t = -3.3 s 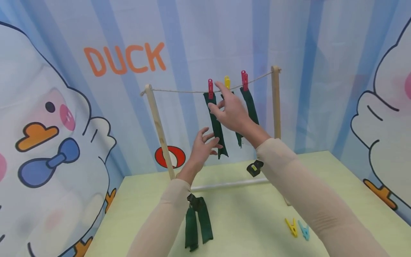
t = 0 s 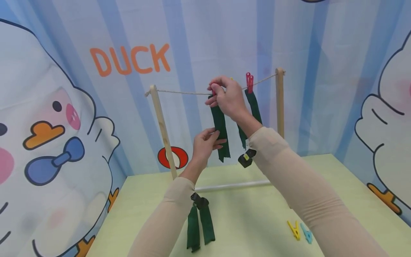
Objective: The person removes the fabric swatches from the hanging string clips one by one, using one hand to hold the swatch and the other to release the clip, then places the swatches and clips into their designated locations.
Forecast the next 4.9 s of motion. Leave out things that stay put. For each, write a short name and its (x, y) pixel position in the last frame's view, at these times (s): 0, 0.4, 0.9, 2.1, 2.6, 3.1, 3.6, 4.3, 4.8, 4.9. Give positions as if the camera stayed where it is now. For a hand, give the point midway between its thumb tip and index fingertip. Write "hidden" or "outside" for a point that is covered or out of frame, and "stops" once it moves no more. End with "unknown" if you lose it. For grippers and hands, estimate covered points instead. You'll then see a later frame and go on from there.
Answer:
long wide green fabric swatch: (220, 128) (220, 128) (221, 133) (217, 147) (217, 155) (215, 160) (216, 169) (218, 188) (219, 198) (219, 200)
red clothespin: (214, 89) (214, 90) (213, 82) (229, 94) (245, 115) (263, 134) (284, 157) (296, 191) (309, 212) (311, 218)
left hand: (217, 129) (217, 130) (217, 131) (212, 139) (211, 145) (210, 150) (211, 156) (214, 172) (213, 182) (213, 185)
right hand: (210, 89) (210, 88) (209, 81) (225, 94) (239, 112) (257, 130) (275, 152) (284, 183) (297, 201) (299, 206)

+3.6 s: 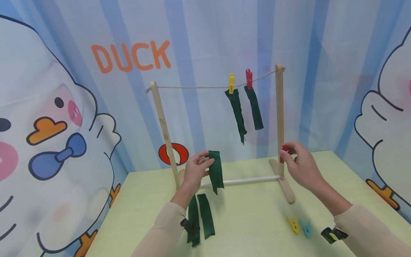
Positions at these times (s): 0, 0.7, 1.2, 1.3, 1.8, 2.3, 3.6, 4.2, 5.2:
long wide green fabric swatch: (216, 165) (218, 184) (219, 194) (219, 196) (218, 208) (221, 211) (220, 218) stops
red clothespin: (283, 153) (295, 186) (308, 208) (310, 213) (315, 225) (316, 228) stops
left hand: (211, 153) (214, 169) (213, 179) (213, 181) (213, 197) (216, 204) (211, 211) (210, 207) (214, 164)
right hand: (274, 148) (283, 179) (296, 197) (298, 201) (301, 207) (302, 211) (304, 211) (307, 204) (281, 157)

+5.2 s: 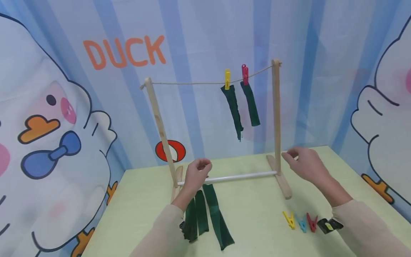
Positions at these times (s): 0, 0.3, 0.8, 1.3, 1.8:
left hand: (210, 161) (212, 149) (215, 132) (223, 124) (227, 116)
right hand: (277, 154) (269, 137) (249, 109) (234, 93) (228, 84)

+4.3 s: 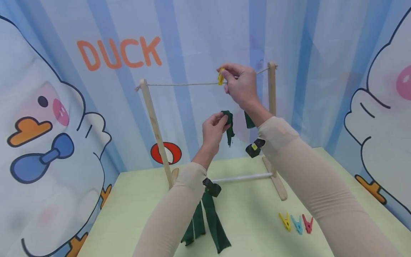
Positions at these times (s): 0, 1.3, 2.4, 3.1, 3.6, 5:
frayed green fabric swatch: hidden (229, 141) (220, 177) (225, 195) (226, 202) (226, 210)
yellow clothespin: hidden (252, 91) (288, 141) (302, 194) (311, 209) (322, 226)

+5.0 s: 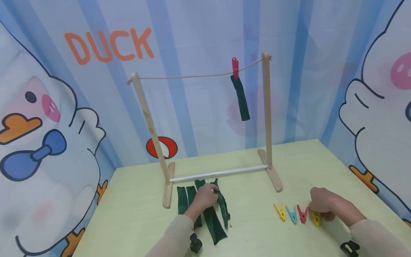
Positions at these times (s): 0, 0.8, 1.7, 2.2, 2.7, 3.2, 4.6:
left hand: (216, 188) (215, 188) (215, 184) (214, 172) (217, 158) (220, 142) unknown

